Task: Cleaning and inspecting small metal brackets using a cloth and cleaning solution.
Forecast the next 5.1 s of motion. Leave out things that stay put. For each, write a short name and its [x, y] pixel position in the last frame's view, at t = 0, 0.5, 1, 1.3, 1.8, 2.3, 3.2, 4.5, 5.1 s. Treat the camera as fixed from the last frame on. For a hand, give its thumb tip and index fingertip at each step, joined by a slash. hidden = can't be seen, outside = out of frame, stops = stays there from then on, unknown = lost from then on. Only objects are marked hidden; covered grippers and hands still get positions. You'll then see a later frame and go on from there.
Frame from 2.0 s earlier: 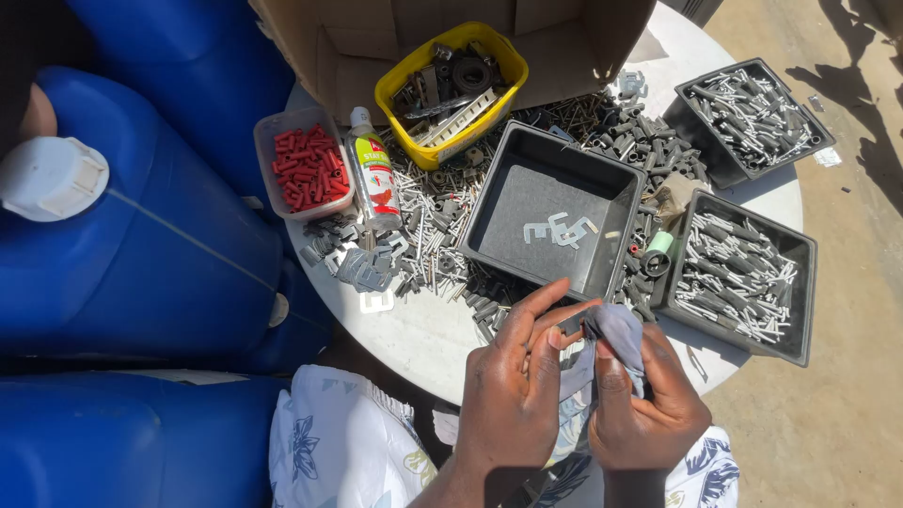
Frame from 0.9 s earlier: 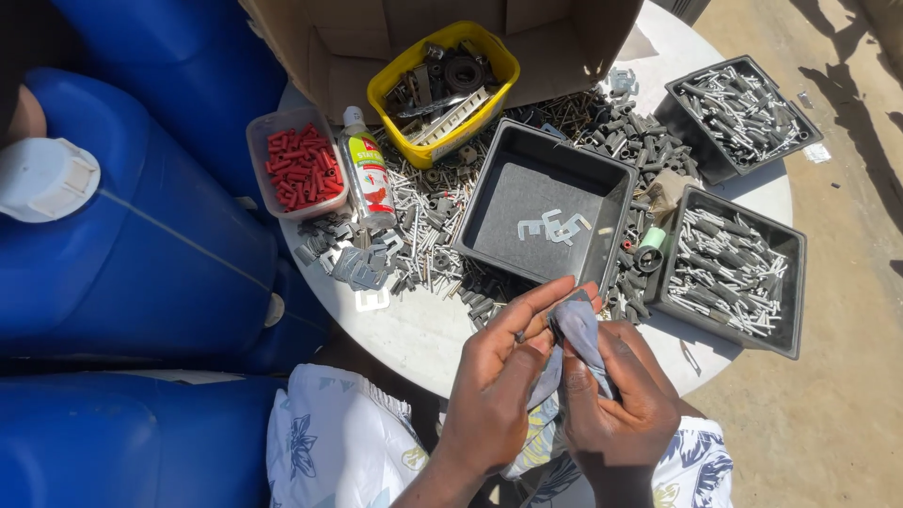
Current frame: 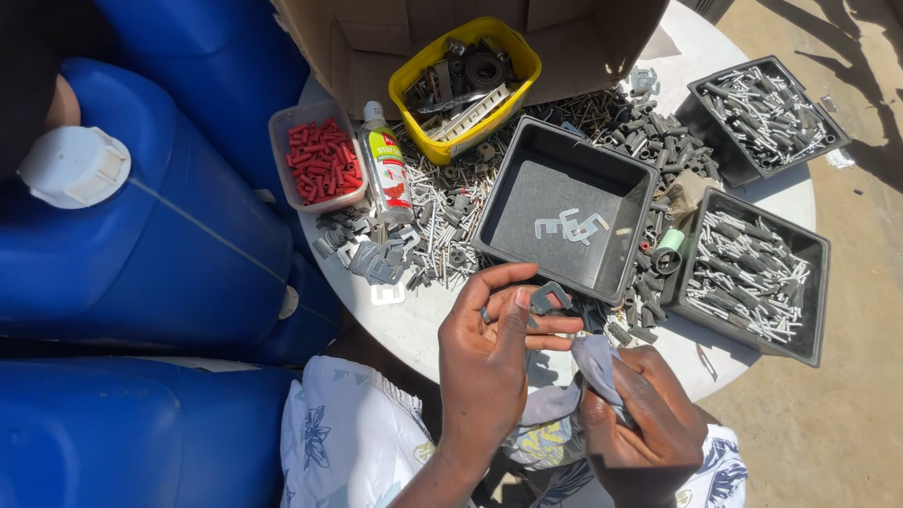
grey-blue patterned cloth: [581, 381] [618, 408] [605, 395] [599, 398] [599, 401] [535, 373] [560, 360] [546, 364] [558, 354]
E-shaped metal bracket: [550, 298] [565, 245] [579, 238] stops
E-shaped metal bracket: hidden hidden hidden [379, 259] [383, 253] [521, 303] [562, 314] [538, 320] [532, 323]
left hand: [523, 288]/[533, 272] [561, 239]/[552, 232] [386, 262]/[363, 251] [400, 265]/[372, 256] [407, 242]/[392, 250] [500, 300]/[516, 288] [536, 320]/[550, 305] [518, 324]/[534, 312] [509, 326]/[526, 312]
right hand: [600, 383]/[599, 350] [662, 375]/[659, 345] [651, 364]/[648, 342] [647, 355]/[654, 330] [645, 364]/[643, 342] [544, 397]/[551, 362] [556, 365]/[559, 350] [547, 369]/[552, 359] [562, 361]/[567, 346]

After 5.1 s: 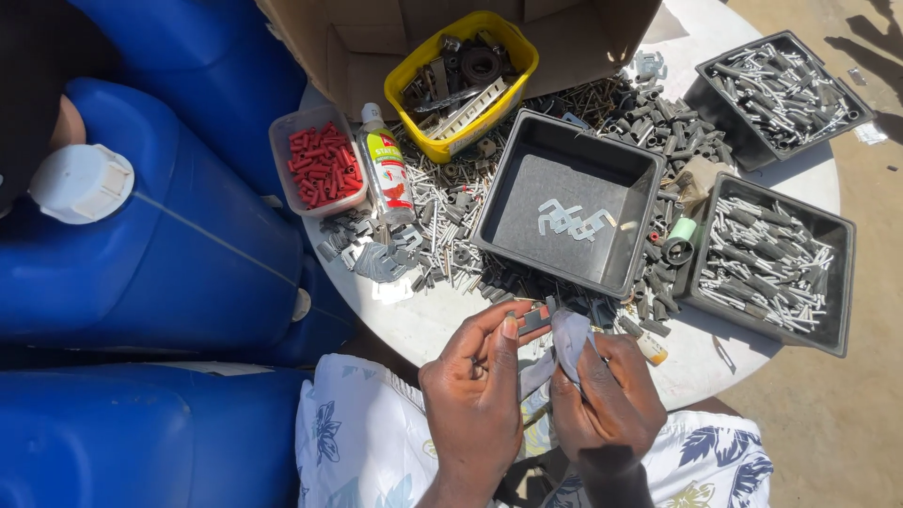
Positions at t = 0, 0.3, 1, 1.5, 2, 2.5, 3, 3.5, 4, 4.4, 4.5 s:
grey-blue patterned cloth: [562, 350] [559, 350] [557, 376] [552, 344] [537, 343] [557, 363] [543, 353] [533, 348] [532, 352] [524, 351] [526, 356]
E-shaped metal bracket: [532, 319] [531, 323] [508, 316] [532, 320] [521, 323] [544, 332] [531, 321] [516, 316] stops
left hand: [508, 323]/[526, 308] [508, 324]/[524, 309] [503, 308]/[528, 291] [530, 334]/[536, 285] [528, 345]/[542, 296] [529, 327]/[542, 323] [523, 328]/[549, 297] [500, 321]/[531, 298] stops
right hand: [566, 356]/[571, 341] [564, 355]/[564, 336] [565, 379]/[575, 353] [550, 353]/[553, 331] [534, 356]/[538, 343] [561, 354]/[562, 323] [541, 356]/[544, 345] [537, 360]/[529, 347] [537, 363]/[532, 352] [533, 367]/[527, 353] [537, 367]/[527, 359]

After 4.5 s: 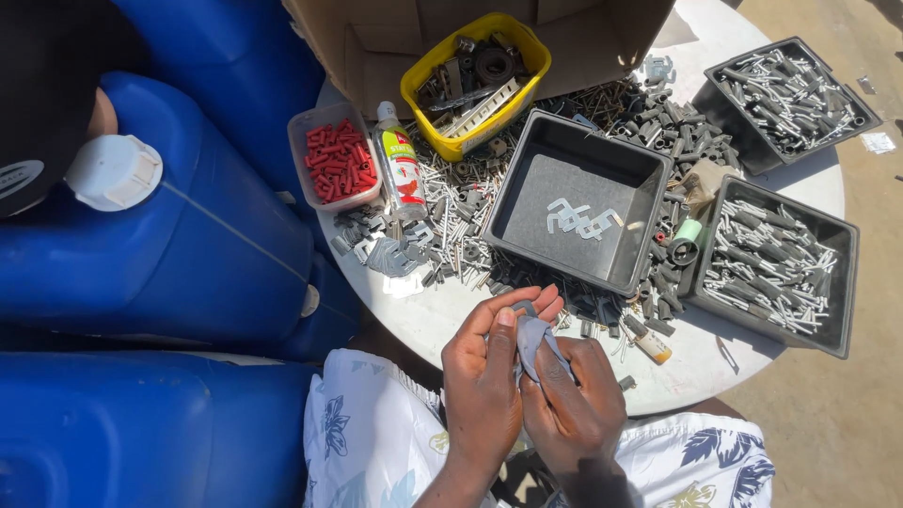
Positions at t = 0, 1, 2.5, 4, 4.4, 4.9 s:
grey-blue patterned cloth: [533, 346] [530, 367] [564, 339] [588, 397] [589, 395] [570, 396]
E-shaped metal bracket: [523, 310] [522, 317] [548, 325] [557, 251] [552, 199] [552, 199]
left hand: [509, 311]/[539, 295] [499, 307]/[532, 295] [537, 347]/[561, 299] [542, 260]/[546, 246] [417, 194]/[422, 184] [406, 247]/[391, 232]
right hand: [544, 356]/[534, 348] [530, 376]/[533, 369] [562, 351]/[567, 332] [623, 364]/[622, 335] [639, 368]/[628, 341] [615, 362]/[611, 327]

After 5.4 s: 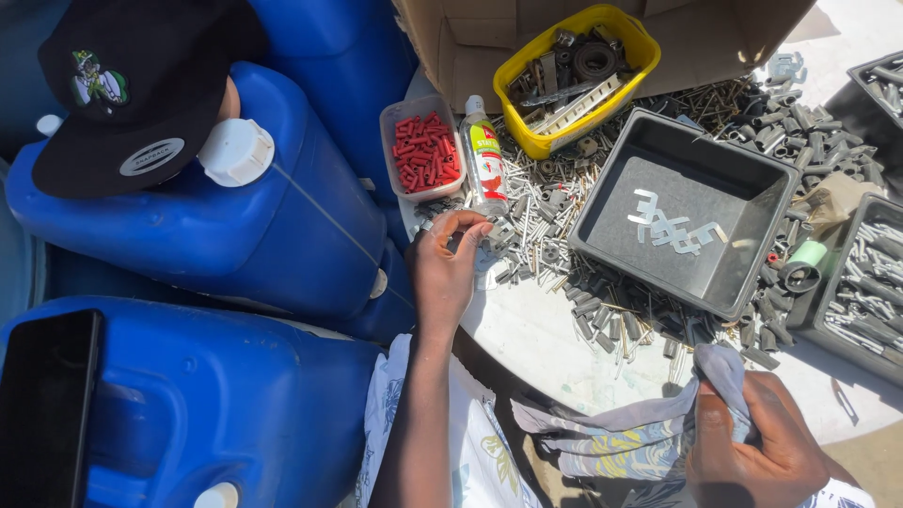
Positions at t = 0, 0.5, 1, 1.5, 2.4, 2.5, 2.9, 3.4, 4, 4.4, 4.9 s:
grey-blue patterned cloth: [660, 421] [662, 409] [675, 356] [677, 351] [666, 362] [694, 347] [665, 364] [648, 354] [638, 385] [657, 399] [653, 358]
E-shaped metal bracket: [463, 237] [584, 272] [672, 314] [659, 324] [652, 326] [669, 339] [648, 324] [654, 318] [635, 334] [642, 325] hidden
left hand: [484, 222]/[487, 226] [564, 269]/[581, 253] [655, 319]/[674, 303] [647, 328]/[662, 309] [638, 325]/[657, 311] [658, 342]/[673, 323] [629, 321]/[654, 310] [628, 321]/[663, 308] [624, 308]/[642, 311] [635, 315]/[658, 318] [648, 346]/[681, 308]
right hand: [710, 392]/[716, 357] [686, 398]/[688, 372] [667, 371]/[678, 356] [676, 360]/[679, 346] [664, 373]/[668, 355] [685, 360]/[707, 339] [663, 384]/[673, 369] [651, 369]/[646, 352] [649, 381]/[651, 354] [683, 374]/[699, 341] [655, 376]/[653, 356]

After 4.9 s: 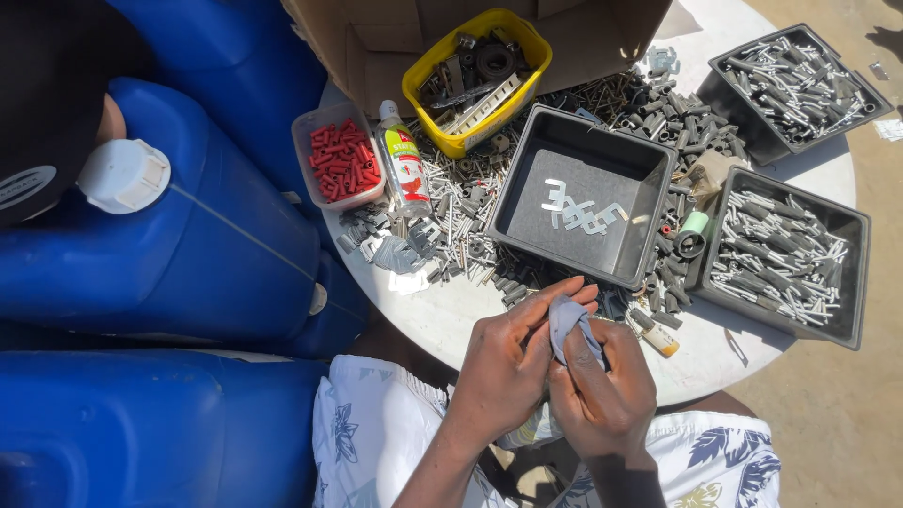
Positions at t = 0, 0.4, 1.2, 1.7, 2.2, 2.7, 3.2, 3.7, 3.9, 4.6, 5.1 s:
grey-blue patterned cloth: [569, 330] [556, 333] [579, 368] [576, 355] [574, 313] [558, 323] [558, 329] [548, 345] [566, 350] [568, 369] [551, 347]
E-shaped metal bracket: hidden hidden [553, 310] [563, 297] [558, 296] [554, 295] [549, 294] [544, 301] [537, 301] [541, 311] [539, 309]
left hand: [558, 319]/[583, 281] [541, 323]/[570, 287] [545, 299]/[558, 278] [560, 306]/[583, 289] [550, 312]/[564, 289] [537, 315]/[558, 292] [537, 304]/[561, 289] [530, 303]/[559, 288] [526, 300]/[551, 287] [530, 297]/[536, 300] [523, 301]/[530, 303]
right hand: [572, 347]/[568, 329] [561, 350]/[549, 326] [594, 351]/[590, 322] [577, 336]/[575, 304] [577, 333]/[577, 318] [556, 333]/[554, 318] [563, 347]/[557, 325] [555, 365]/[545, 348] [569, 357]/[564, 337] [587, 342]/[588, 323] [557, 360]/[558, 344]

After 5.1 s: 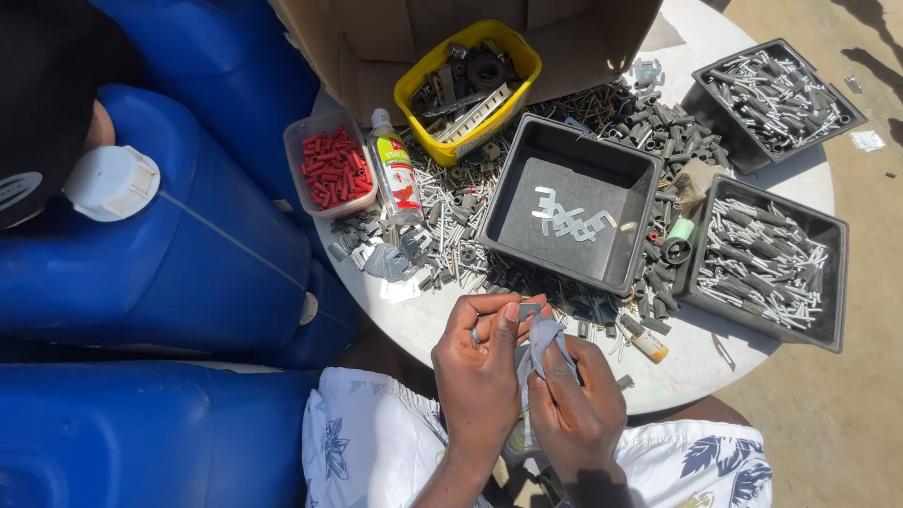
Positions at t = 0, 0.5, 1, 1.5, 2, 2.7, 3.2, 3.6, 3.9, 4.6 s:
grey-blue patterned cloth: [540, 350] [556, 375] [559, 391] [557, 389] [559, 394] [562, 392] [562, 382] [571, 337] [566, 339] [557, 345]
E-shaped metal bracket: [528, 312] [521, 299] [588, 235] stops
E-shaped metal bracket: hidden hidden hidden hidden [383, 251] [372, 239] [462, 263] [560, 307] [559, 308] [552, 308]
left hand: [511, 304]/[519, 306] [503, 288]/[503, 291] [534, 179]/[537, 181] [402, 264]/[378, 245] [404, 240]/[394, 236] [388, 220]/[390, 224] [444, 254]/[452, 253] [544, 322]/[570, 287] [542, 325]/[565, 294] [533, 315]/[563, 293]
right hand: [547, 362]/[547, 347] [570, 374]/[571, 350] [591, 368]/[600, 348] [593, 362]/[599, 342] [596, 361]/[601, 335] [598, 358]/[605, 333] [581, 362]/[587, 343] [571, 350]/[571, 333] [566, 355]/[563, 342] [556, 363]/[553, 344]

